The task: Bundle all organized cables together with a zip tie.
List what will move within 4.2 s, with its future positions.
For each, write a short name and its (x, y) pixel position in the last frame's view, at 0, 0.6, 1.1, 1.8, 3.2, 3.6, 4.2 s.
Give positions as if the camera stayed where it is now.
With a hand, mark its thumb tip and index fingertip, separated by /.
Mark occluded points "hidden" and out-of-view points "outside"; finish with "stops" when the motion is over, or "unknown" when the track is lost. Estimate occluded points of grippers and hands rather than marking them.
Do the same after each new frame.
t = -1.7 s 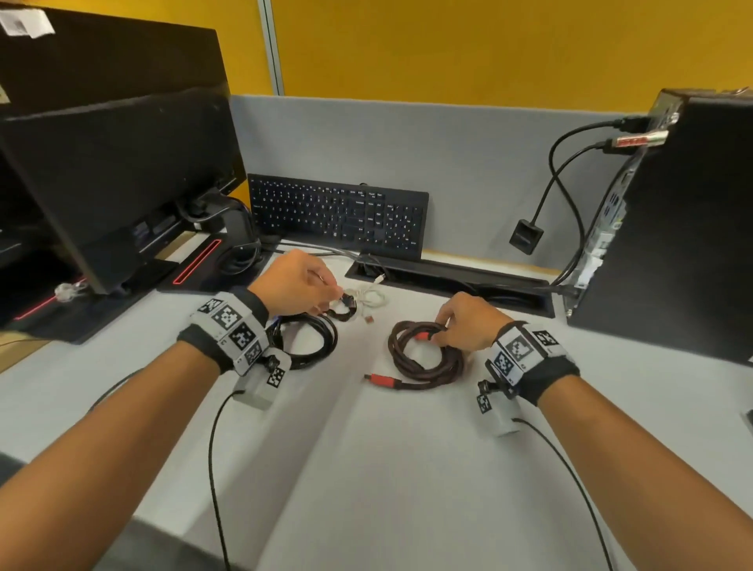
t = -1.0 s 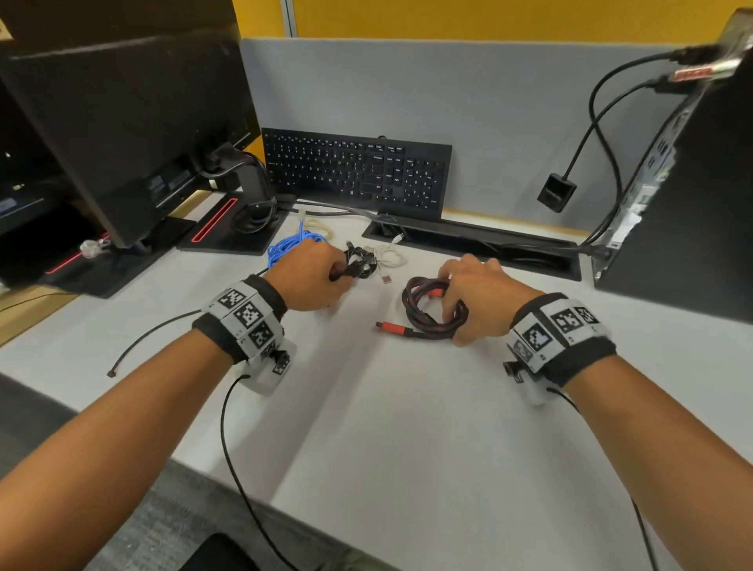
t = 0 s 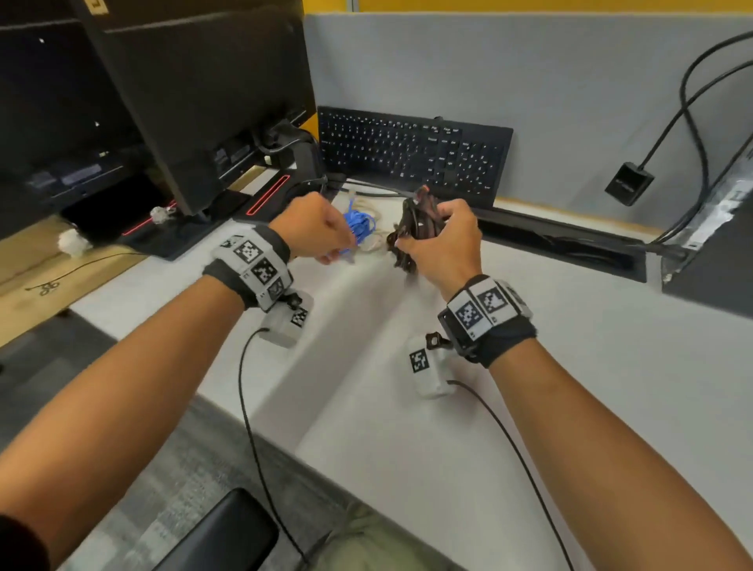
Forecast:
dark braided cable with red plugs: (426, 217) (398, 225) (455, 210) (512, 193) (502, 236) (503, 238) (498, 264)
thick black coiled cable: (408, 230) (380, 238) (434, 224) (485, 205) (479, 249) (474, 235) (473, 250)
black zip tie: (255, 273) (296, 257) (349, 199) (479, 166) (542, 157) (523, 111) (528, 129)
left hand: (342, 241)/(343, 248) (270, 270)/(265, 267) (320, 206)/(326, 214) (451, 182)/(463, 188) (434, 187)/(424, 198) (483, 151)/(480, 158) (482, 158)/(483, 166)
right hand: (400, 236)/(426, 216) (373, 242)/(399, 222) (424, 217)/(453, 206) (505, 201)/(491, 187) (560, 175)/(564, 186) (518, 168)/(522, 145) (490, 181)/(481, 188)

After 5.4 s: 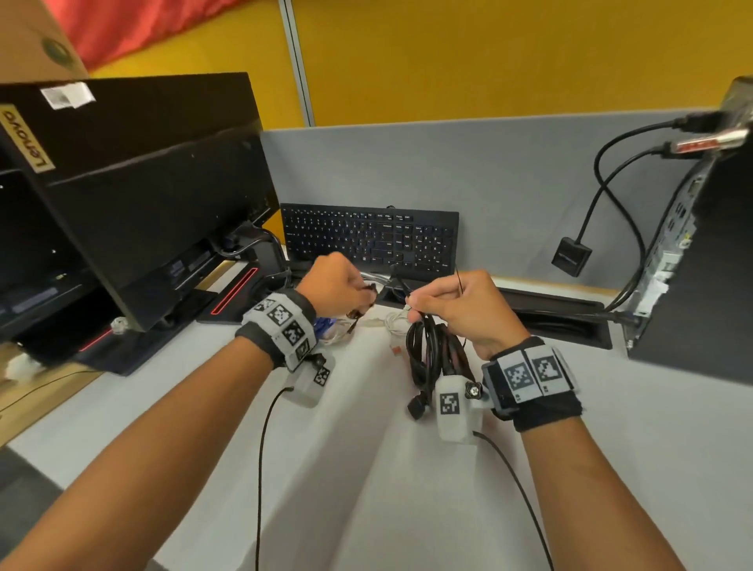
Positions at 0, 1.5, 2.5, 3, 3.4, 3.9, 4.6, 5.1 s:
dark braided cable with red plugs: (452, 351) (470, 348) (474, 352) (474, 350) (474, 351) (471, 351) stops
thick black coiled cable: (424, 359) (440, 358) (442, 356) (439, 356) (442, 358) (439, 361) (439, 365) (444, 369)
black zip tie: (458, 286) (476, 274) (472, 274) (473, 275) (475, 273) (469, 269) (463, 277) (465, 281)
white USB cable: (397, 320) (406, 323) (423, 263) (415, 262) (432, 294) (433, 336) (430, 344) (438, 344)
off-white flat coiled cable: (372, 323) (372, 323) (372, 323) (372, 323) (372, 323) (372, 323) (360, 323) (387, 279)
left hand: (373, 290)/(364, 302) (388, 318)/(400, 311) (426, 248)/(425, 249) (421, 250)/(421, 245) (424, 268)/(430, 269) (431, 260)/(434, 251) (339, 341)/(332, 327) (397, 254)/(392, 262)
right hand: (411, 299)/(410, 303) (429, 282)/(424, 287) (434, 293)/(442, 307) (433, 296)/(440, 309) (432, 290)/(433, 298) (425, 272)/(423, 274) (425, 281)/(421, 291) (423, 294)/(426, 308)

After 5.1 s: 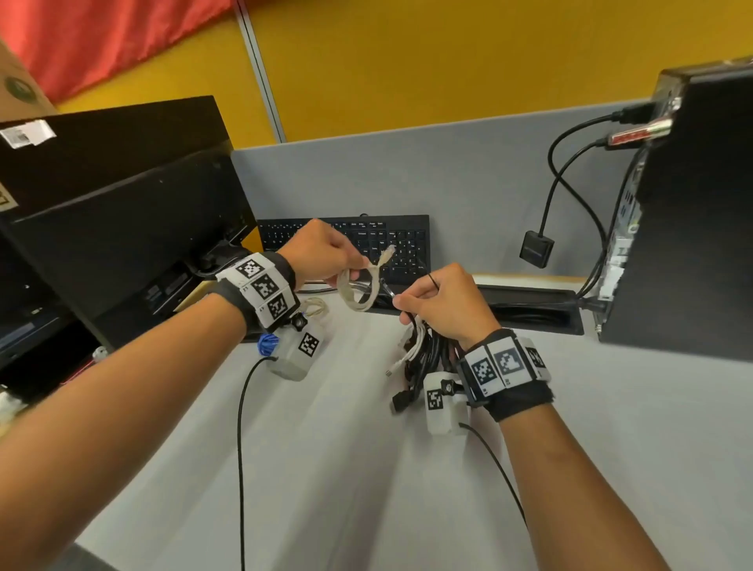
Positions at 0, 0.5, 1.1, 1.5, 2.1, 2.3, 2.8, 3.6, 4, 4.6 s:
dark braided cable with red plugs: (444, 354) (443, 355) (443, 353) (440, 353) (430, 358) (433, 358) (435, 358) (432, 359) (424, 349) (435, 350)
thick black coiled cable: (420, 369) (419, 367) (412, 362) (412, 362) (409, 370) (413, 371) (416, 370) (411, 372) (399, 358) (409, 359)
black zip tie: (433, 281) (431, 277) (432, 273) (428, 276) (415, 284) (417, 285) (421, 284) (420, 285) (426, 280) (436, 273)
white USB cable: (411, 345) (409, 347) (395, 344) (394, 353) (394, 357) (399, 356) (402, 358) (398, 360) hidden hidden
off-white flat coiled cable: (360, 286) (386, 310) (399, 329) (398, 335) (388, 348) (390, 351) (393, 351) (390, 353) (383, 333) (393, 340)
blue ethernet cable: (268, 344) (268, 344) (268, 344) (268, 344) (307, 314) (333, 284) (359, 273) (362, 295) (374, 279) (427, 302)
left hand: (367, 261)/(363, 269) (385, 275)/(390, 274) (406, 257)/(402, 248) (325, 313)/(303, 308) (328, 316)/(318, 316) (342, 295)/(350, 288) (352, 294)/(368, 276) (364, 275)/(370, 278) (359, 253)/(366, 260) (402, 250)/(404, 253)
right hand: (394, 297)/(398, 311) (393, 288)/(393, 299) (388, 280)/(389, 288) (384, 287)/(388, 300) (378, 291)/(377, 299) (378, 301)/(382, 310) (380, 298)/(385, 311) (380, 299)/(381, 308) (392, 269)/(395, 275) (395, 273)/(391, 267)

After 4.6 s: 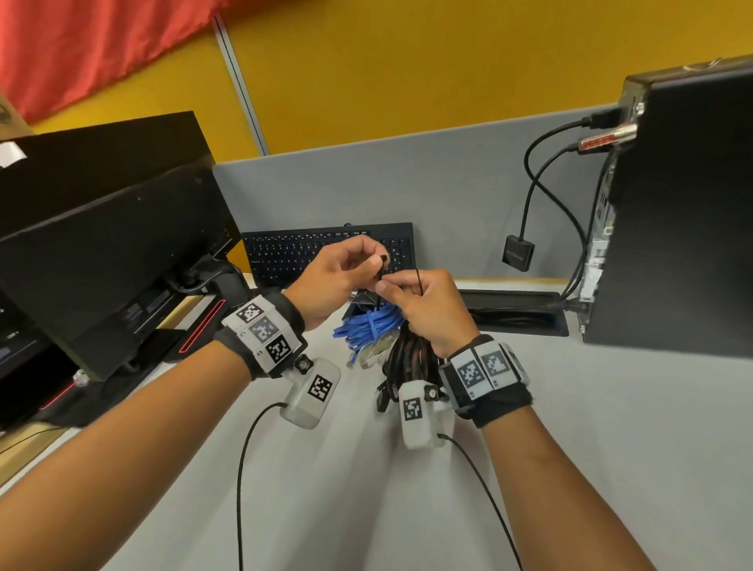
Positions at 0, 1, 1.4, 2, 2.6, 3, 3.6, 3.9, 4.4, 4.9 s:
dark braided cable with red plugs: (419, 359) (414, 360) (414, 365) (417, 366) (427, 354) (443, 346) (429, 351) stops
thick black coiled cable: (394, 370) (394, 370) (394, 376) (395, 373) (404, 355) (420, 353) (409, 357) stops
black zip tie: (418, 281) (409, 287) (406, 290) (405, 291) (437, 278) (429, 271) (396, 286) stops
off-white flat coiled cable: (375, 351) (377, 360) (378, 374) (379, 375) (385, 350) (399, 347) (392, 362) (387, 362) stops
blue ethernet cable: (368, 326) (359, 327) (358, 342) (352, 353) (368, 320) (373, 306) (341, 323) stops
thin beige coiled cable: hidden (312, 318) (366, 281) (361, 315) (371, 289) (383, 287) (358, 315) stops
left hand: (382, 260)/(384, 263) (310, 308)/(308, 314) (364, 270)/(364, 272) (360, 289)/(360, 288) (351, 263)/(349, 264) (383, 258)/(378, 260) (384, 281)/(389, 282) (386, 284)/(391, 278) (388, 286)/(393, 281) (399, 290)/(399, 281)
right hand: (376, 283)/(372, 278) (370, 295)/(370, 296) (363, 298)/(365, 308) (362, 305)/(362, 311) (437, 279)/(410, 275) (424, 276)/(414, 268) (415, 288)/(406, 280) (408, 291)/(406, 283) stops

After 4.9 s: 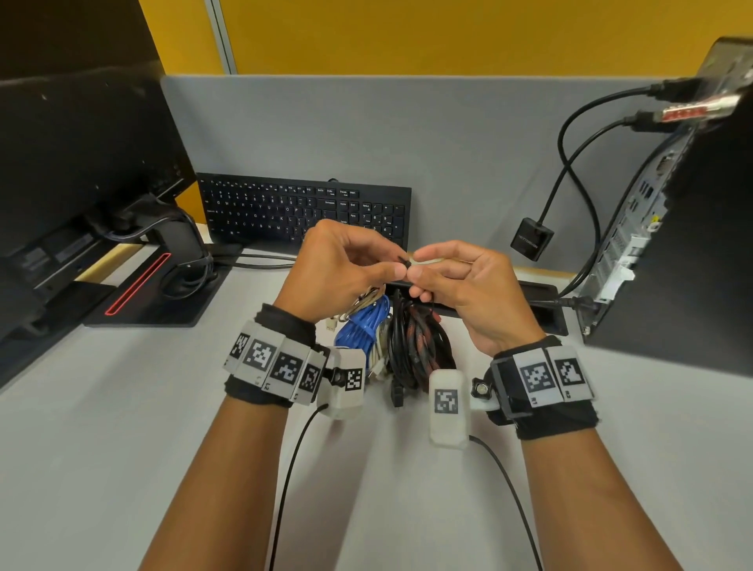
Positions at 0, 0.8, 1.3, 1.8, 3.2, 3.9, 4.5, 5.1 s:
dark braided cable with red plugs: (428, 344) (426, 346) (431, 351) (443, 348) (437, 383) (449, 362) (422, 359) (440, 345)
thick black coiled cable: (401, 351) (396, 352) (401, 356) (410, 357) (444, 362) (460, 354) (427, 353) (440, 337)
black zip tie: (406, 265) (394, 266) (401, 268) (406, 276) (477, 249) (490, 234) (485, 229) (478, 224)
left hand: (404, 268)/(405, 258) (385, 267)/(392, 270) (383, 252)/(396, 256) (390, 224)/(394, 227) (436, 374)/(448, 319) (444, 342)/(440, 306) (425, 334)/(425, 300) (442, 315)/(426, 297)
right hand: (411, 272)/(414, 259) (398, 273)/(398, 262) (406, 273)/(407, 264) (400, 297)/(399, 292) (466, 278)/(469, 301) (478, 250)/(475, 274) (476, 242)/(470, 262) (470, 248)/(451, 280)

